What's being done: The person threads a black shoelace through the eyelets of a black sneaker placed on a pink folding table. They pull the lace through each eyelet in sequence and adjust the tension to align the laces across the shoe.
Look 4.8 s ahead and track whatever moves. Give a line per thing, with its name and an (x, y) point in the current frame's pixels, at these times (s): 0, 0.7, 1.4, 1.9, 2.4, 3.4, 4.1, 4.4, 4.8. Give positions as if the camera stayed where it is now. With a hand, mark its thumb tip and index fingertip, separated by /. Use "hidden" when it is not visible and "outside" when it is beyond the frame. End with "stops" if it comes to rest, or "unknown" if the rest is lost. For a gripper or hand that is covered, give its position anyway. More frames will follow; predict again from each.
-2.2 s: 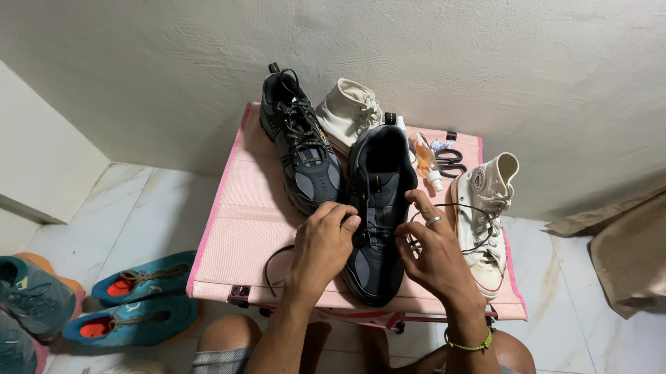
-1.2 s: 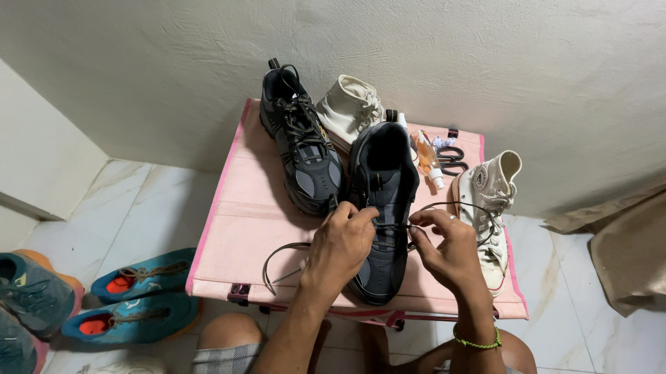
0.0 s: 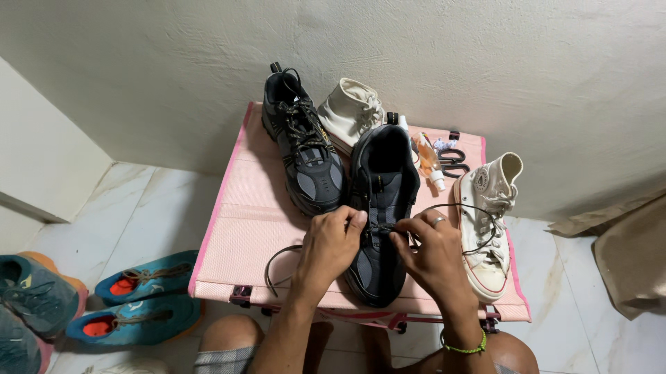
right hand: (393, 233)/(397, 228) (383, 232)/(391, 229) (382, 229)/(390, 224) (384, 234)/(384, 231) (387, 230)/(382, 238) (385, 228)/(385, 242) (381, 232)/(388, 234) (380, 228)/(386, 220) (382, 226)/(381, 235)

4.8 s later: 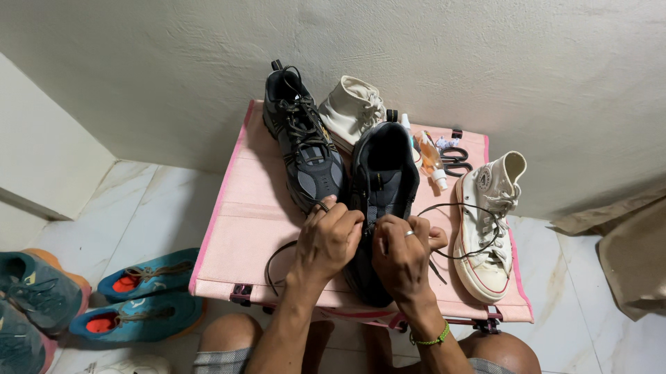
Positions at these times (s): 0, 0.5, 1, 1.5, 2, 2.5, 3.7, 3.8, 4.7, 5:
left hand: (361, 223)/(360, 220) (357, 226)/(356, 220) (366, 223)/(366, 218) (361, 225)/(361, 221) (357, 217)/(355, 224) (350, 208)/(342, 209) (359, 216)/(353, 225) (356, 215)/(350, 223) (360, 223)/(361, 222) (352, 222)/(355, 220)
right hand: (382, 225)/(381, 235) (389, 233)/(394, 233) (407, 238)/(402, 231) (383, 235)/(386, 227) (381, 225)/(383, 225) (391, 230)/(390, 210) (410, 228)/(398, 222) (412, 231)/(396, 228) (401, 232)/(390, 226) (393, 226)/(388, 224)

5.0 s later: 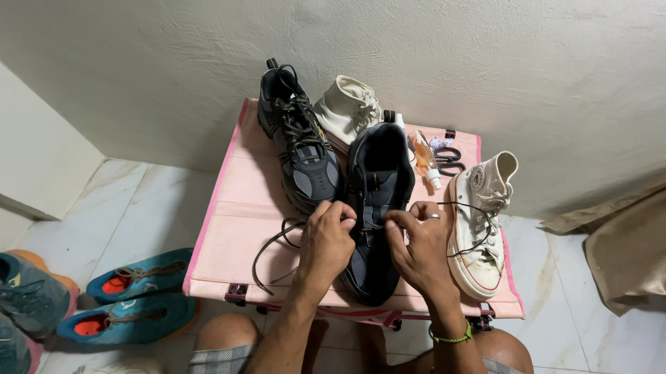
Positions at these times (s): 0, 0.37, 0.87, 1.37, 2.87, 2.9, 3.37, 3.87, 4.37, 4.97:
black shoelace: (371, 229) (367, 227) (365, 226) (377, 227) (383, 213) (385, 210) (402, 219) (404, 212) (399, 199) (389, 224)
left hand: (349, 220)/(352, 219) (357, 220)/(356, 218) (357, 216)/(356, 219) (355, 219)/(356, 217) (370, 230)/(361, 238) (372, 232)/(367, 232) (380, 231)/(370, 228) (360, 216)/(344, 219) (322, 192)/(325, 205) (373, 246)/(395, 198)
right hand: (390, 224)/(385, 223) (374, 222)/(378, 219) (378, 224)/(377, 226) (402, 228)/(399, 214) (402, 226)/(408, 210) (407, 224)/(414, 209) (460, 213)/(477, 202) (482, 211)/(496, 206) (483, 209)/(493, 204) (379, 230)/(373, 228)

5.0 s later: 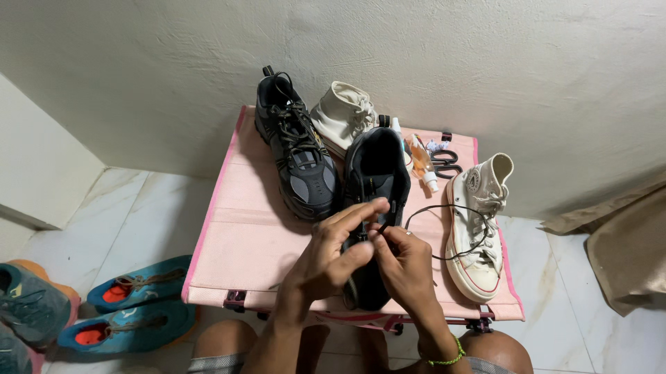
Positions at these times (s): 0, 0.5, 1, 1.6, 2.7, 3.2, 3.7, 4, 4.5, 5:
black shoelace: (383, 229) (392, 213) (396, 219) (397, 220) (383, 213) (382, 211) (380, 212) (379, 214) stops
left hand: (366, 251)/(388, 203) (377, 217)/(384, 202) (387, 219)/(386, 215) (391, 217)/(391, 215) (364, 208)/(363, 197) (352, 202)/(351, 191) (350, 205)/(349, 195) (343, 212)/(345, 206) (313, 208)/(315, 198) (319, 198)/(314, 201)
right hand: (375, 235)/(368, 233) (394, 216)/(406, 204) (405, 217)/(410, 207) (400, 221)/(404, 205) (397, 214)/(430, 200) (415, 213)/(437, 202) (428, 211)/(446, 204) (430, 211)/(449, 208) (415, 213)/(429, 208) (418, 211)/(439, 208)

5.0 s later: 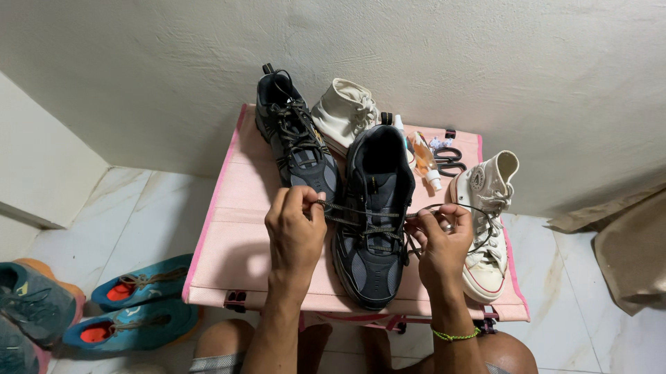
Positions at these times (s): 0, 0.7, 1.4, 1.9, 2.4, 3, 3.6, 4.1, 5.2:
black shoelace: (377, 214) (377, 213) (376, 213) (380, 216) (385, 226) (385, 220) (386, 219) (400, 217) (396, 220)
left hand: (319, 197)/(314, 201) (345, 203)/(322, 215) (329, 197)/(323, 207) (356, 217)/(338, 209) (368, 228)/(355, 225) (369, 230)/(361, 224) (366, 222)/(362, 218) (380, 223)/(387, 213) (385, 223)/(391, 205)
right hand: (421, 210)/(442, 207) (412, 212)/(429, 205) (416, 211)/(434, 206) (401, 214)/(402, 223) (418, 210)/(411, 215) (417, 207)/(411, 217) (411, 208)/(407, 212) (401, 225)/(404, 212) (420, 207)/(412, 229)

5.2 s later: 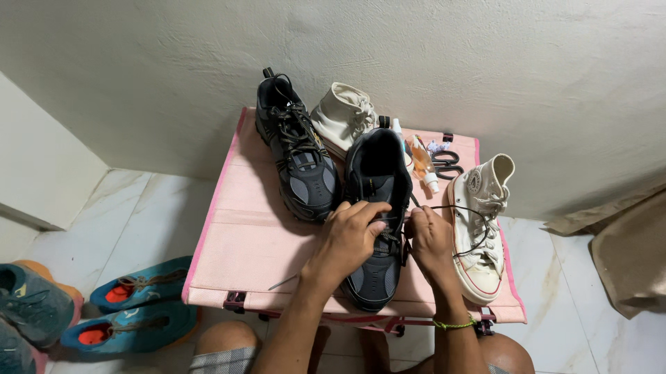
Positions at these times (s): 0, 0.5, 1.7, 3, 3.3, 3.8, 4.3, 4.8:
left hand: (385, 223)/(391, 206) (375, 218)/(388, 217) (356, 223)/(369, 210) (345, 199)/(345, 192) (342, 198)/(345, 191) (405, 250)/(409, 213) (389, 232)/(393, 222) (379, 218)/(368, 215)
right hand: (420, 209)/(411, 230) (405, 215)/(404, 217) (412, 210)/(408, 225) (481, 221)/(490, 218) (425, 227)/(431, 215) (398, 230)/(403, 225) (390, 236)/(392, 228) (409, 227)/(412, 223)

